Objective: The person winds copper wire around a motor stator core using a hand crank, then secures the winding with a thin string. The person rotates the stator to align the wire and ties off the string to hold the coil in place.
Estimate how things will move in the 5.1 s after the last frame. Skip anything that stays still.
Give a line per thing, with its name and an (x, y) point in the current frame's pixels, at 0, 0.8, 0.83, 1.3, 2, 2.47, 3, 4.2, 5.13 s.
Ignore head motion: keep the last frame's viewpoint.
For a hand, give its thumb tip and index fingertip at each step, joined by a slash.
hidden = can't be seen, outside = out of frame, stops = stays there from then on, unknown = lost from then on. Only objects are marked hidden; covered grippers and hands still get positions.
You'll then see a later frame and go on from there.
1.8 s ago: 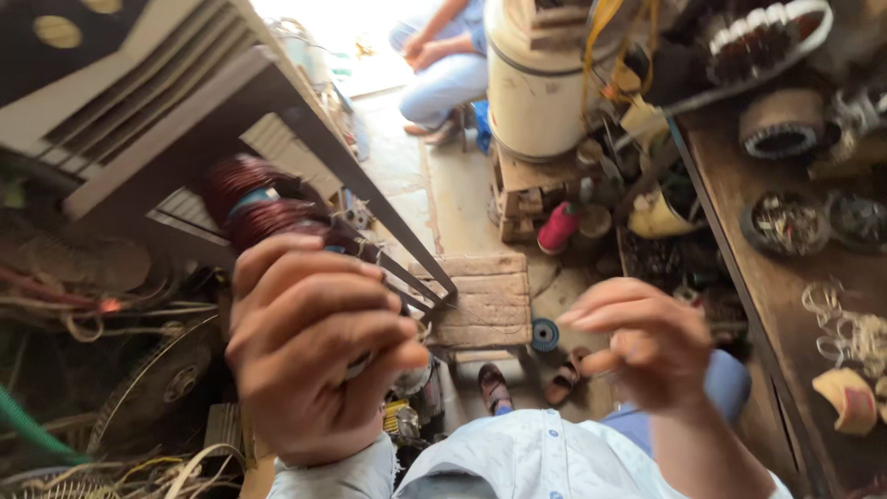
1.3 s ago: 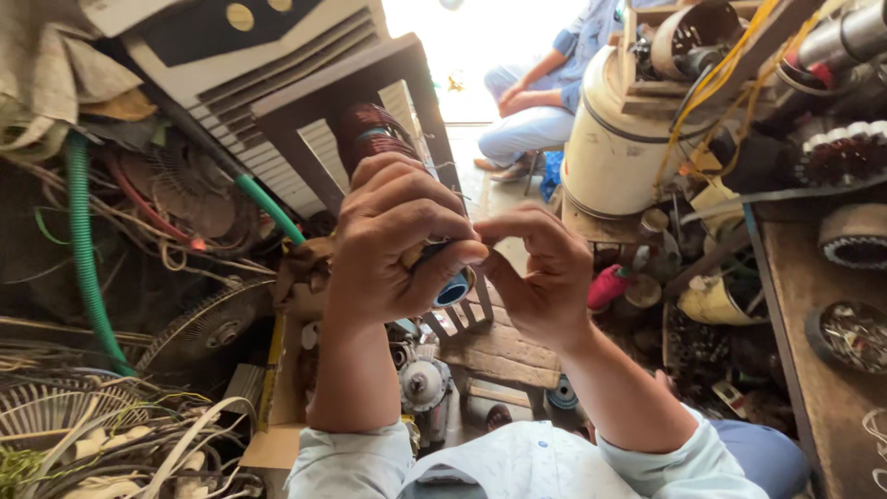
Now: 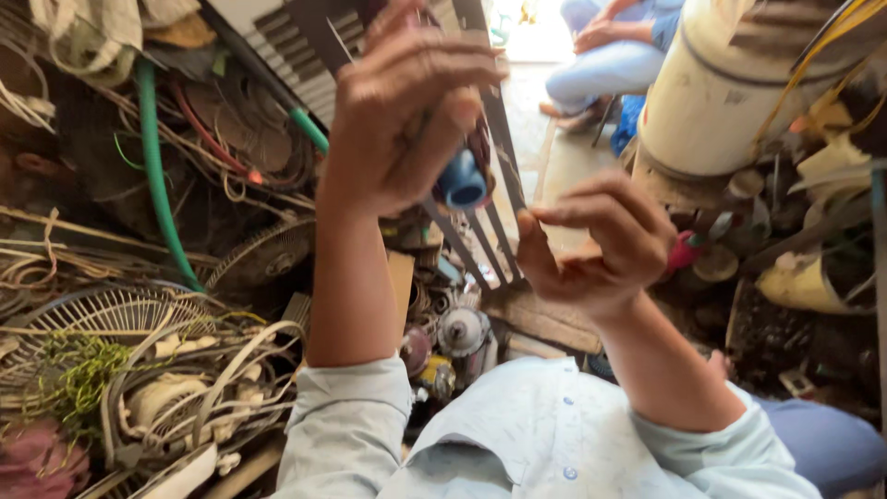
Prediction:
metal winding frame with copper coils: (423, 97) (466, 141) (467, 141) (471, 146) (471, 141) (464, 149) (468, 162) (430, 119) (437, 140)
left hand: (468, 97)/(496, 77) (405, 141)/(439, 88) (407, 140)/(442, 89) (423, 160)/(452, 71) (515, 295)/(542, 184) (537, 318)/(551, 212) (549, 362)/(571, 243) (538, 267)/(586, 201) (545, 271)/(601, 174)
right hand: (531, 209)/(545, 211) (496, 195)/(504, 211) (495, 194)/(504, 209) (495, 203)/(503, 214) (508, 338)/(526, 321) (512, 329)/(531, 316) (516, 322)/(533, 307) (515, 287)/(536, 284) (557, 278)/(573, 278)

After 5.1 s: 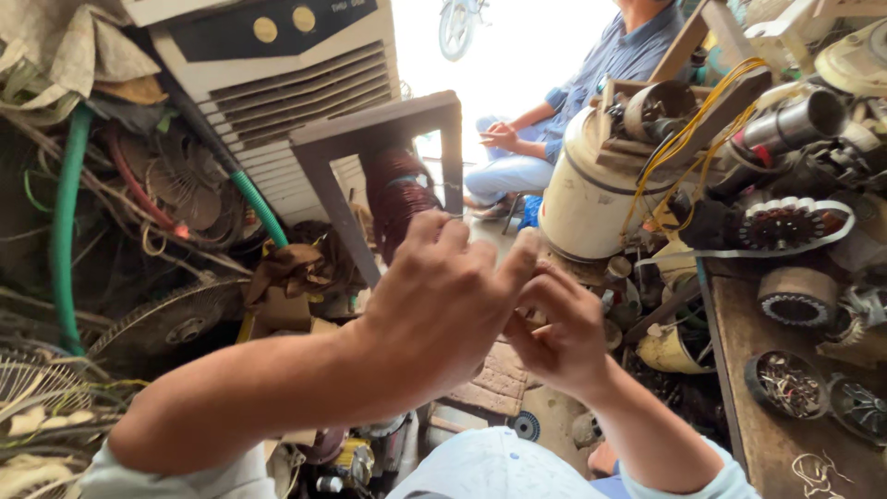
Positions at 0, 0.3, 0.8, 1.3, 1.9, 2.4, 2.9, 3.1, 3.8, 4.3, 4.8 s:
metal winding frame with copper coils: (402, 194) (406, 206) (404, 206) (405, 209) (412, 218) (411, 215) (409, 217) (410, 215) (417, 194) (423, 184) (456, 193)
left hand: (486, 299)/(526, 223) (499, 300)/(533, 238) (510, 293)/(522, 257) (510, 302)/(513, 277) (532, 324)/(521, 284) (521, 306)/(516, 283) (522, 305)/(516, 287) (519, 310)/(511, 293) (509, 382)/(511, 274) (572, 223)/(557, 162) (362, 227)/(367, 114)
right hand: (493, 310)/(506, 309) (511, 310)/(508, 298) (513, 291)/(512, 276) (519, 299)/(518, 299) (515, 310)/(510, 309) (521, 301)/(541, 304) (531, 308)/(535, 310) (524, 308)/(535, 312) (627, 495)/(643, 397) (550, 241)/(589, 198) (601, 215)/(613, 168)

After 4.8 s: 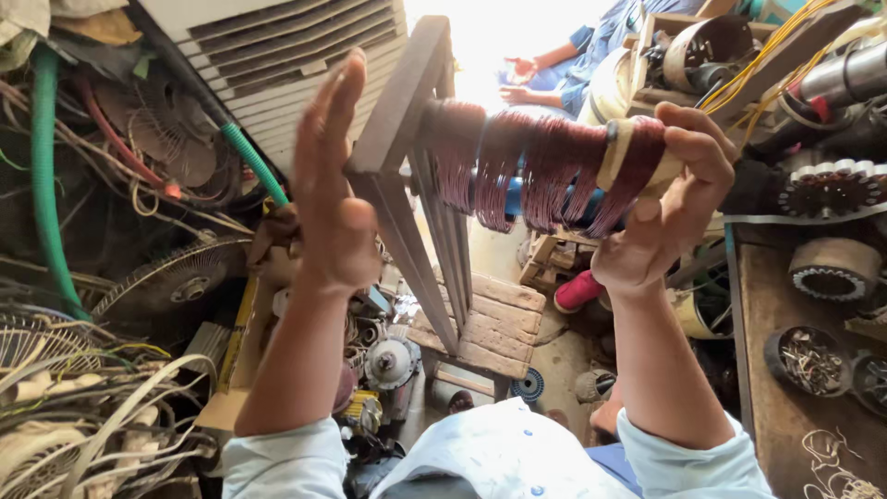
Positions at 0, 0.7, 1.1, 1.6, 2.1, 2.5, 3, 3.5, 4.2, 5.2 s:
metal winding frame with copper coils: (471, 166) (480, 108) (472, 115) (472, 170) (451, 296) (487, 373) (484, 393) (498, 413) (531, 430) (527, 410)
left hand: (358, 213)/(361, 67) (442, 118)/(425, 58) (400, 146)/(407, 72) (483, 311)/(432, 155) (371, 412)/(340, 311) (418, 448)/(417, 420) (398, 440)/(387, 345) (473, 370)/(487, 315) (488, 370)/(490, 330) (496, 339)/(483, 302)
right hand: (647, 198)/(665, 137) (668, 102)/(670, 45) (633, 97)/(653, 63) outside/(583, 2) (501, 146)/(497, 120) (534, 307)/(533, 270) (558, 362)/(609, 277) (571, 393)/(627, 293) (577, 405)/(616, 320) (567, 316)/(568, 291)

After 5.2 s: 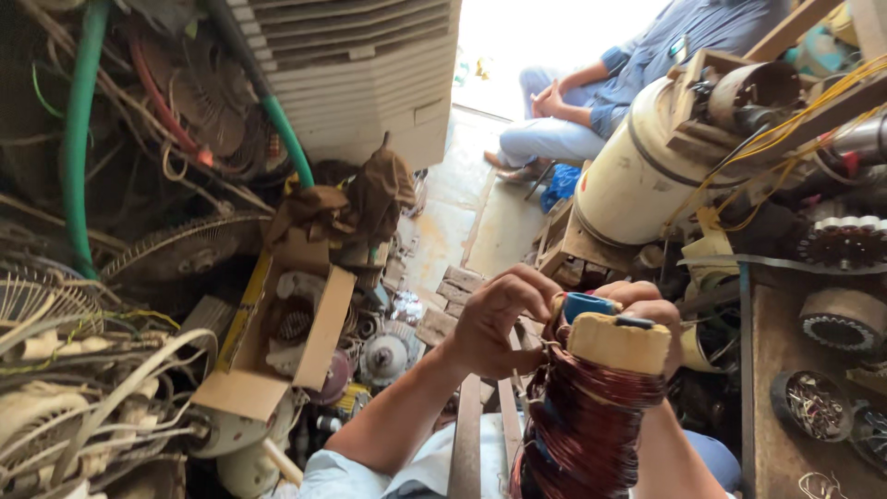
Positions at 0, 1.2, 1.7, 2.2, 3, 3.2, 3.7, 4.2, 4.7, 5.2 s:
metal winding frame with copper coils: (575, 430) (570, 394) (583, 396) (564, 349) (465, 129) (495, 98) (482, 129) (452, 184) (472, 196) (480, 196)
left hand: (550, 354)/(544, 316) (544, 345)/(529, 310) (510, 332)/(512, 299) (341, 337)/(334, 311) outside (563, 33)/outside (591, 53)/(578, 11) (589, 97)/(562, 78) (606, 118)/(575, 93) (613, 115)/(628, 101)
right hand: (623, 339)/(625, 314) (589, 331)/(596, 317) (644, 296)/(603, 272) (615, 259)/(566, 263) (604, 108)/(588, 115) (611, 94)/(600, 103) (618, 116)/(601, 118) (585, 163)/(566, 152) (590, 173)/(566, 160) (621, 175)/(597, 161)

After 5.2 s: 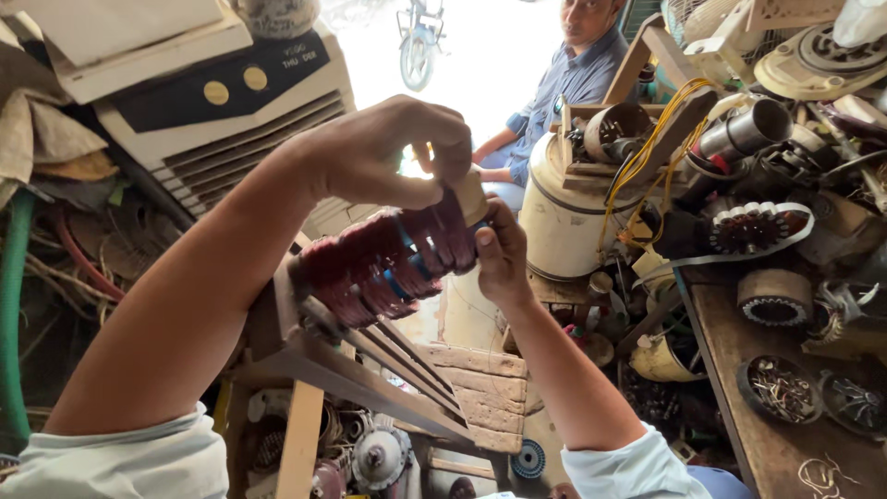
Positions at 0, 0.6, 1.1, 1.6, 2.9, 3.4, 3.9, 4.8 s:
metal winding frame with copper coils: (360, 284) (414, 260) (425, 227) (419, 229) (489, 395) (486, 430) (490, 439) (483, 474)
left hand: (440, 195)/(451, 180) (486, 178)/(505, 164) (480, 130)/(491, 115) (469, 130)/(468, 118) (485, 401)/(472, 327) (452, 427)/(448, 371) (453, 442)/(459, 391) (430, 413)/(428, 378)
right hand: (486, 234)/(471, 224) (532, 205)/(506, 189) (513, 139)/(480, 133) (489, 129)/(454, 129) (503, 319)/(459, 311) (538, 410)/(533, 334) (507, 440)/(506, 378) (504, 451)/(502, 400)

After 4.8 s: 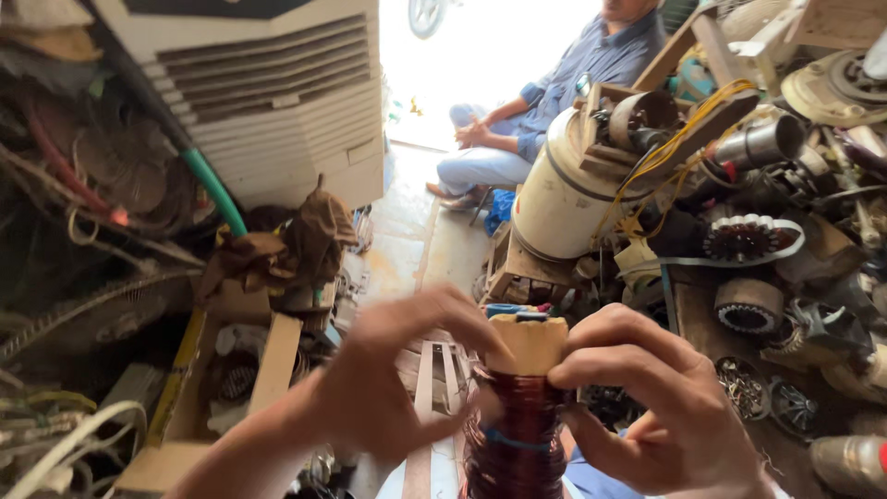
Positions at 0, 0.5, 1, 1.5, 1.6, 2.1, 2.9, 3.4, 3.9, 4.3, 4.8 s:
metal winding frame with copper coils: (513, 437) (511, 439) (515, 450) (521, 422) (523, 411) (517, 292) (437, 256) (446, 251) (429, 253) (421, 249) (457, 239)
left hand: (470, 372)/(475, 338) (474, 339)/(473, 300) (477, 326)/(488, 320) (482, 310)/(492, 306) (485, 306)/(493, 302) (441, 190)/(458, 199) (562, 158)/(547, 143) (575, 160)/(558, 144) (552, 159)/(528, 150) (531, 156)/(510, 143) (590, 159)/(567, 134)
right hand: (549, 418)/(559, 370) (519, 397)/(554, 348) (593, 396)/(556, 364) (621, 345)/(560, 327) (613, 337)/(557, 316) (578, 155)/(542, 132) (561, 170)/(555, 124) (577, 170)/(576, 131) (550, 176)/(547, 135) (538, 170)/(534, 133) (598, 177)/(602, 138)

